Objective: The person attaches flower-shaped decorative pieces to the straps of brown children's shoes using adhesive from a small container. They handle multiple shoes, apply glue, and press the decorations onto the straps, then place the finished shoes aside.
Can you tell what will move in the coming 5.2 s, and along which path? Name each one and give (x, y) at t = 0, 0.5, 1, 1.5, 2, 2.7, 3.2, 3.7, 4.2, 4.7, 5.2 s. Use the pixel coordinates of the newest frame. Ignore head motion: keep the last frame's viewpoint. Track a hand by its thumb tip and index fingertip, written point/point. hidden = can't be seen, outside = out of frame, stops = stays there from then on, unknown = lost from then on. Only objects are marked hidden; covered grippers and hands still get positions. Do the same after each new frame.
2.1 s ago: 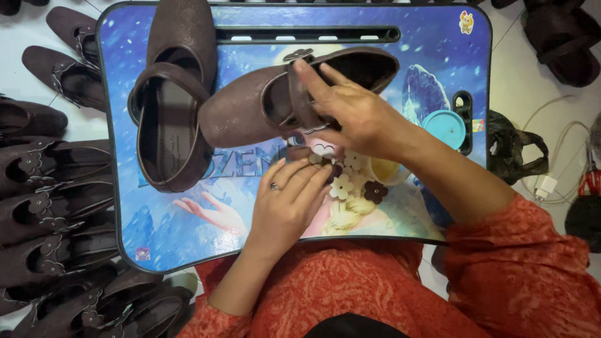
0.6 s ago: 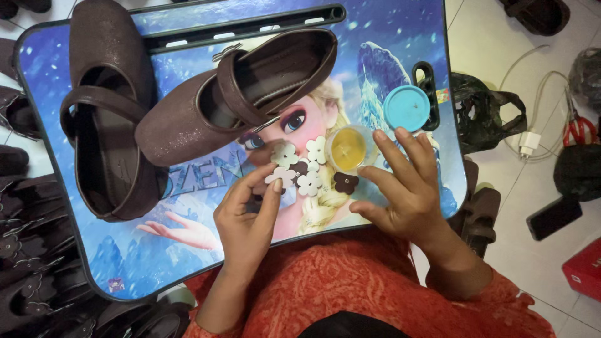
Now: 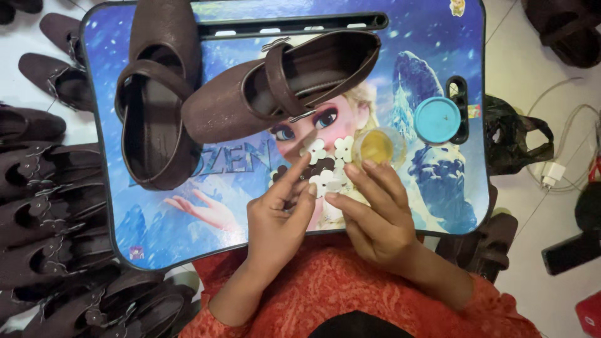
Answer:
brown strap shoe with flower decorations: (280, 87) (280, 87) (280, 87) (280, 87) (280, 87) (275, 82) (299, 62) (292, 65) (294, 67) stops
brown flower piece with white backing: (324, 183) (311, 193) (306, 202) (308, 196) (312, 218) (318, 91) (313, 53) (302, 60) (301, 63) stops
left hand: (312, 190)/(305, 158) (297, 199)/(286, 157) (295, 203)/(282, 161) (294, 200)/(279, 157) (301, 212)/(307, 169) (270, 71)/(245, 21) (282, 5)/outside (293, 57)/outside (293, 70)/outside (292, 72)/outside (293, 70)/outside
right hand: (348, 208)/(334, 195) (335, 205)/(317, 196) (331, 203)/(314, 193) (329, 210)/(310, 199) (330, 214)/(340, 177) (335, 90)/outside (327, 48)/outside (314, 55)/outside (309, 57)/outside stops

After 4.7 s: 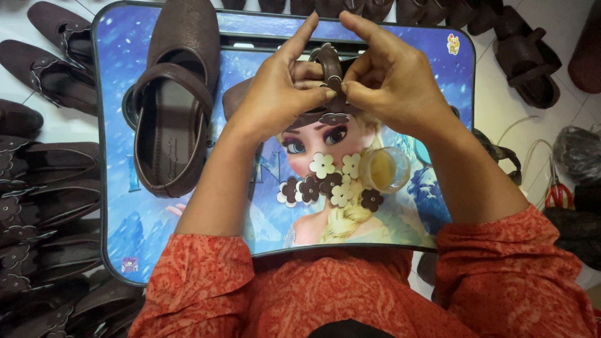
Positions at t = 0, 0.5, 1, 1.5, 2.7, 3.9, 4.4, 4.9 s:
brown flower piece with white backing: (335, 92) (335, 94) (333, 98) (337, 103) (325, 103) (334, 110) (333, 109) (332, 106)
left hand: (327, 97)/(312, 16) (327, 96)/(314, 22) (326, 100)/(314, 29) (331, 104)/(320, 34) (328, 106)/(294, 27) (332, 135)/(322, 129) (323, 114)/(318, 106) (321, 106)/(317, 104)
right hand: (345, 87)/(346, 16) (344, 87)/(347, 18) (349, 103)/(355, 30) (350, 101)/(358, 36) (347, 132)/(387, 41) (363, 133)/(380, 53) (349, 116)/(389, 30) (346, 110)/(376, 30)

